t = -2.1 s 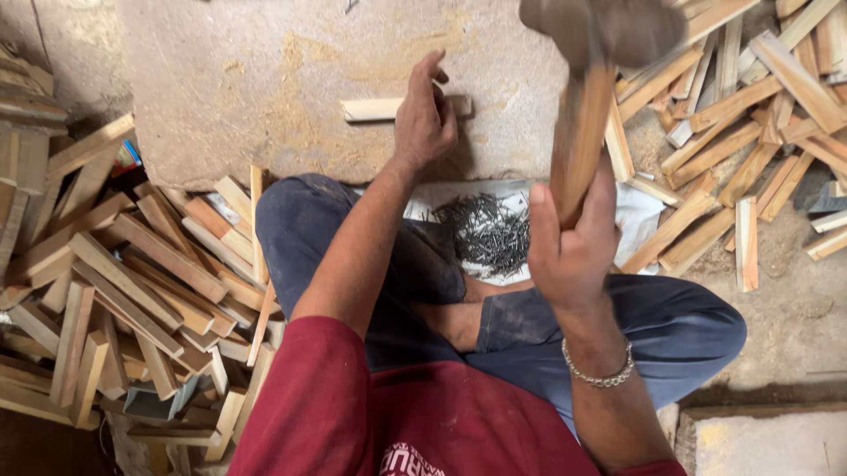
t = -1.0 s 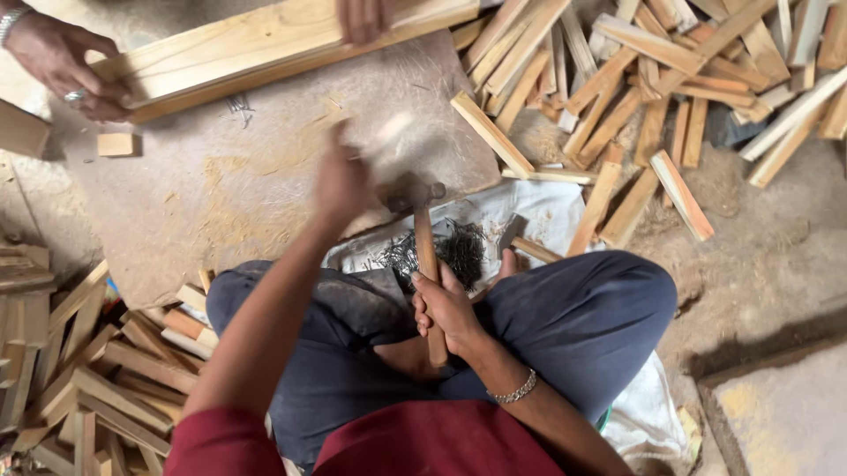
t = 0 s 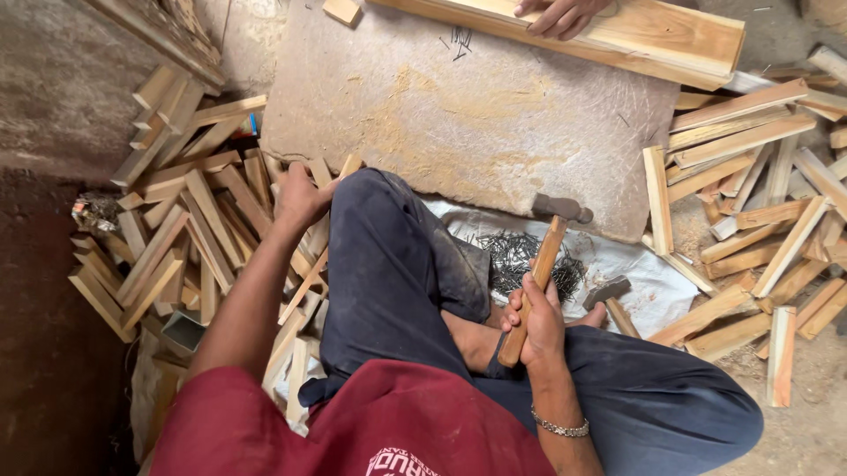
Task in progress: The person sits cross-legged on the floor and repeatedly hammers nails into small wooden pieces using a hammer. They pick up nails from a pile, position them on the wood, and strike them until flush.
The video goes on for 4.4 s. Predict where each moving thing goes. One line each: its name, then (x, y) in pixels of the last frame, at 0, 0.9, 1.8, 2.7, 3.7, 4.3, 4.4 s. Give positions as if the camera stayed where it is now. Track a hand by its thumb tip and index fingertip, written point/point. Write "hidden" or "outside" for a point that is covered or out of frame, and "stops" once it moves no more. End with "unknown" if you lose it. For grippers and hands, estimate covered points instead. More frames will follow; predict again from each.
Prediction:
ball-peen hammer with wooden handle: (543, 267) (537, 267) (536, 275) (554, 217) (557, 265) (550, 267) (549, 268)
short pale wooden strip: hidden (432, 138) (485, 159) (480, 147) stops
small dark nail: hidden hidden hidden hidden (511, 243) (495, 168) (498, 149)
left hand: (341, 184)/(305, 177) (414, 87)/(454, 84) (468, 170)/(477, 160) (504, 274)/(505, 272) (508, 245)/(508, 244) (497, 168)/(505, 174) (501, 148)/(512, 151)
right hand: (528, 277)/(530, 262) (523, 277)/(524, 272) (523, 283)/(523, 267) (528, 239)/(565, 218) (539, 279)/(542, 267) (532, 281)/(539, 264) (531, 283)/(537, 266)

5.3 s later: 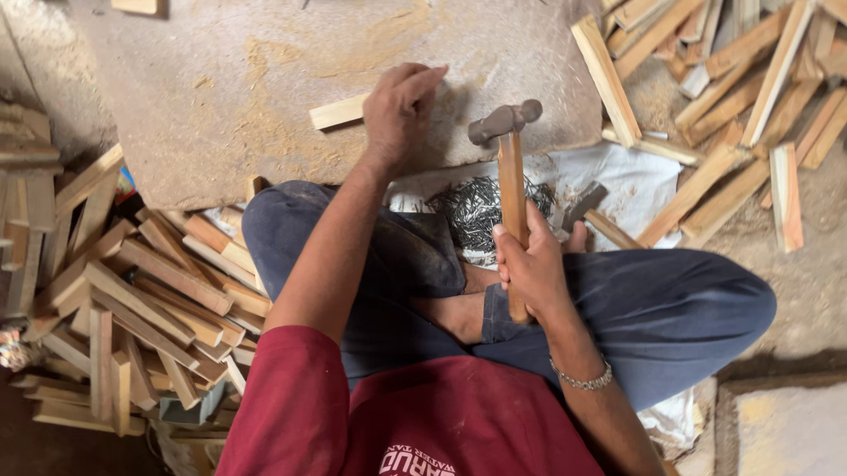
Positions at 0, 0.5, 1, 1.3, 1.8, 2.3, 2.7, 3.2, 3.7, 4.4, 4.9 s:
ball-peen hammer with wooden handle: (512, 198) (486, 132) (493, 98) (506, 192) (519, 197) (516, 198) (517, 198) (522, 197) (521, 199) (518, 200) (516, 203)
short pale wooden strip: (365, 107) (364, 105) (372, 102) (373, 100) (392, 62) (378, 103) (382, 94) stops
small dark nail: hidden hidden hidden hidden hidden hidden hidden hidden hidden (450, 173) (418, 72)
left hand: (433, 83)/(441, 76) (444, 85)/(412, 28) (418, 90)/(402, 31) (422, 87)/(408, 35) (426, 30)/(428, 5) (361, 96)/(332, 79) (419, 119)/(418, 94) (480, 206)/(478, 196) (477, 211)/(474, 206) (449, 176)/(454, 166) (420, 67)/(431, 66)
right hand: (497, 231)/(511, 199) (477, 181)/(506, 133) (479, 159)/(514, 112) (494, 220)/(519, 187) (503, 216)/(506, 216) (501, 217)/(503, 212) (502, 219)/(504, 211) (507, 216)/(507, 212) (506, 220)/(507, 212) (501, 220)/(503, 215) (500, 224)/(502, 212)

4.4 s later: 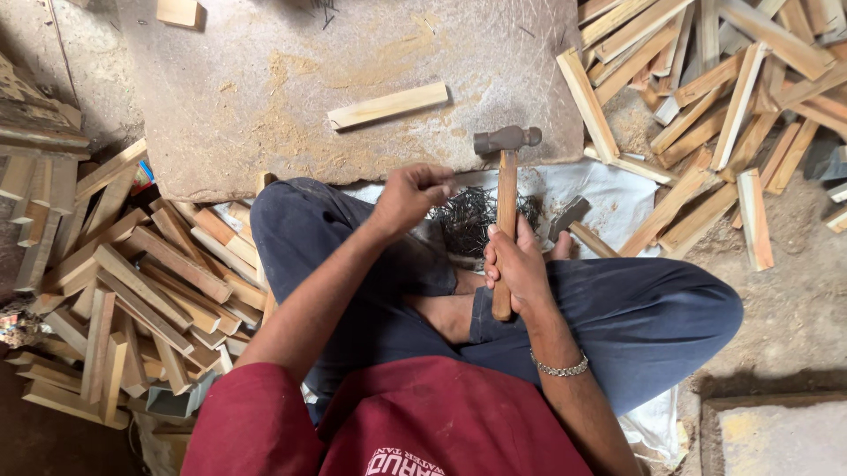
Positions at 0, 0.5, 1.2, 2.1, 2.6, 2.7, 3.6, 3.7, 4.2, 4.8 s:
ball-peen hammer with wooden handle: (507, 209) (505, 212) (506, 210) (536, 125) (492, 213) (488, 223) (493, 229) (501, 207) (504, 200) (495, 205)
short pale wooden strip: (388, 106) (388, 106) (377, 113) (385, 111) (386, 110) (371, 110) hidden hidden hidden (765, 92)
short tan wooden strip: hidden hidden hidden hidden hidden hidden hidden hidden (265, 209) (277, 82)
small dark nail: (446, 184) (421, 93) hidden hidden hidden hidden hidden hidden hidden hidden
left hand: (445, 187)/(450, 179) (423, 89)/(433, 88) (441, 90)/(445, 90) (426, 101)/(408, 42) (426, 95)/(416, 39) (414, 102)/(409, 50) (573, 148)/(579, 93) (409, 136)/(401, 93) (286, 243)/(277, 232) (270, 127)/(286, 113)
right hand: (491, 227)/(493, 223) (490, 229)/(492, 220) (489, 234)/(493, 217) (486, 163)/(529, 120) (477, 238)/(485, 218) (474, 239)/(477, 235) (483, 223)/(486, 226) (493, 221)/(489, 206) (498, 216)/(494, 200) (486, 221)/(486, 215)

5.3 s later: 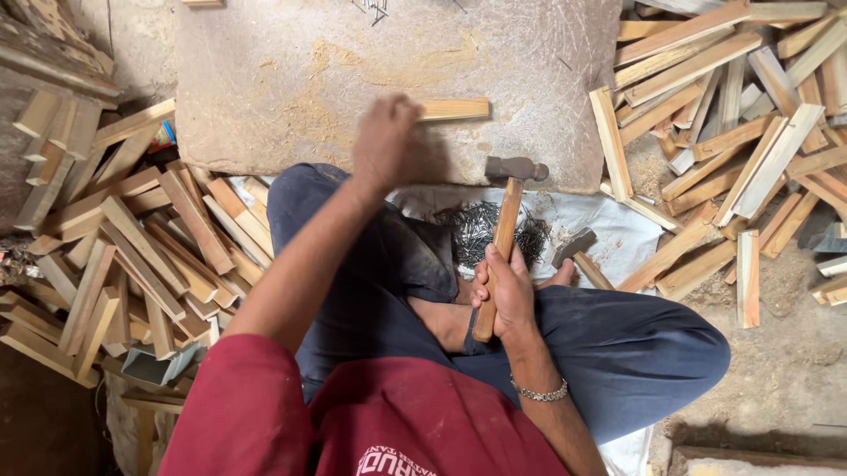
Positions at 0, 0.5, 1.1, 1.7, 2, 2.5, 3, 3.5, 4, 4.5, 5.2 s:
ball-peen hammer with wooden handle: (504, 235) (527, 177) (532, 224) (518, 228) (513, 225) (517, 226) (518, 230) (519, 229) (510, 158) (529, 160) (515, 223)
short tan wooden strip: (431, 110) (423, 112) (423, 112) (423, 112) (423, 112) (423, 112) (423, 112) (418, 113) (413, 112) (416, 109) (419, 101)
small dark nail: hidden hidden (487, 213) (453, 127) (456, 143) (449, 124) (456, 107) hidden hidden hidden hidden
left hand: (428, 138)/(416, 118) (484, 240)/(491, 232) (487, 219)/(484, 208) (446, 139)/(448, 143) (455, 144)/(456, 137) (451, 126)/(448, 124) (462, 106)/(467, 99) (469, 109)/(473, 107) (478, 120)/(465, 65) (456, 115)/(450, 57) (474, 99)/(495, 65)
right hand: (492, 247)/(491, 241) (502, 206)/(534, 176) (516, 240)/(519, 232) (502, 242)/(503, 241) (494, 235)/(498, 231) (496, 243)/(502, 234) (500, 247)/(506, 227) (498, 248)/(506, 230) (493, 194)/(527, 159) (501, 190)/(531, 157) (500, 231)/(502, 233)

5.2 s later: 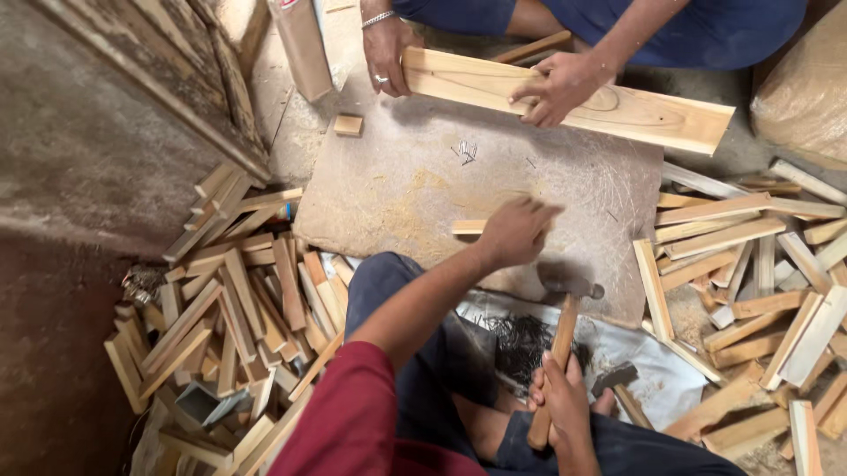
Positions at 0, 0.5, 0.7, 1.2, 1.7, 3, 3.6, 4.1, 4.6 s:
ball-peen hammer with wooden handle: (560, 346) (557, 350) (558, 350) (559, 351) (561, 350) (567, 347) (563, 350) (564, 344) (551, 282)
short tan wooden strip: (496, 227) (496, 222) (502, 222) (499, 237) (492, 237) (492, 237) (492, 237) (481, 235) (478, 235)
small dark nail: hidden hidden hidden hidden hidden (499, 301) (514, 235) hidden hidden
left hand: (535, 233)/(556, 211) (453, 218)/(445, 226) (481, 224)/(475, 213) (488, 244)/(494, 229) (520, 355)/(523, 351) (503, 304)/(507, 299) (513, 234)/(522, 229) (521, 241)/(529, 236) (529, 247)/(521, 204)
right hand: (546, 351)/(547, 354) (542, 359)/(543, 363) (542, 359)/(544, 362) (544, 361)/(545, 362) (545, 360)/(546, 363) (547, 360)/(552, 346) (544, 365)/(547, 356) (544, 363)/(561, 345) (536, 312)/(567, 286)

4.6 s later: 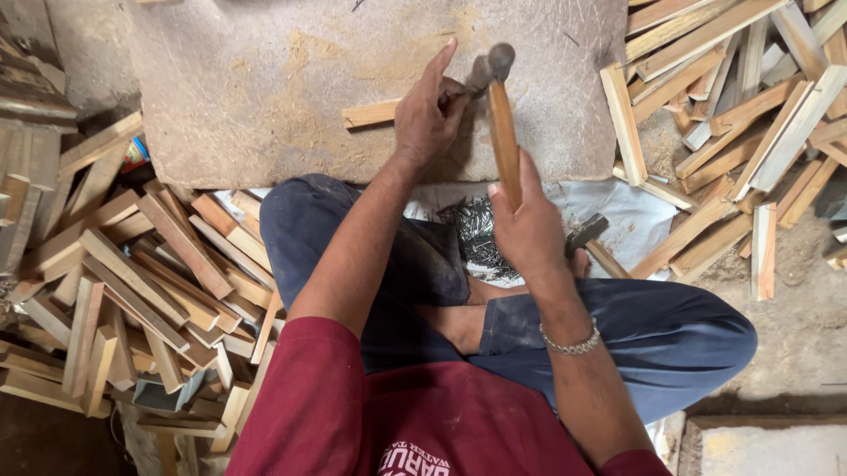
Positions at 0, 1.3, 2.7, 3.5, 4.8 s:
ball-peen hammer with wooden handle: (504, 145) (495, 228) (512, 220) (510, 225) (537, 202)
short tan wooden strip: (400, 111) (450, 97) hidden (796, 77) (796, 77)
short reddish-brown wooden strip: (185, 247) (185, 247) (252, 131) (422, 110) (422, 110)
left hand: (469, 98)/(447, 42) (421, 103)/(414, 47) (244, 135)/(254, 115) (459, 210)/(457, 204) (487, 214)/(492, 197)
right hand: (492, 189)/(524, 145) (482, 247)/(484, 240) (504, 236)/(490, 219) (501, 246)/(490, 221) (512, 239)/(515, 213)

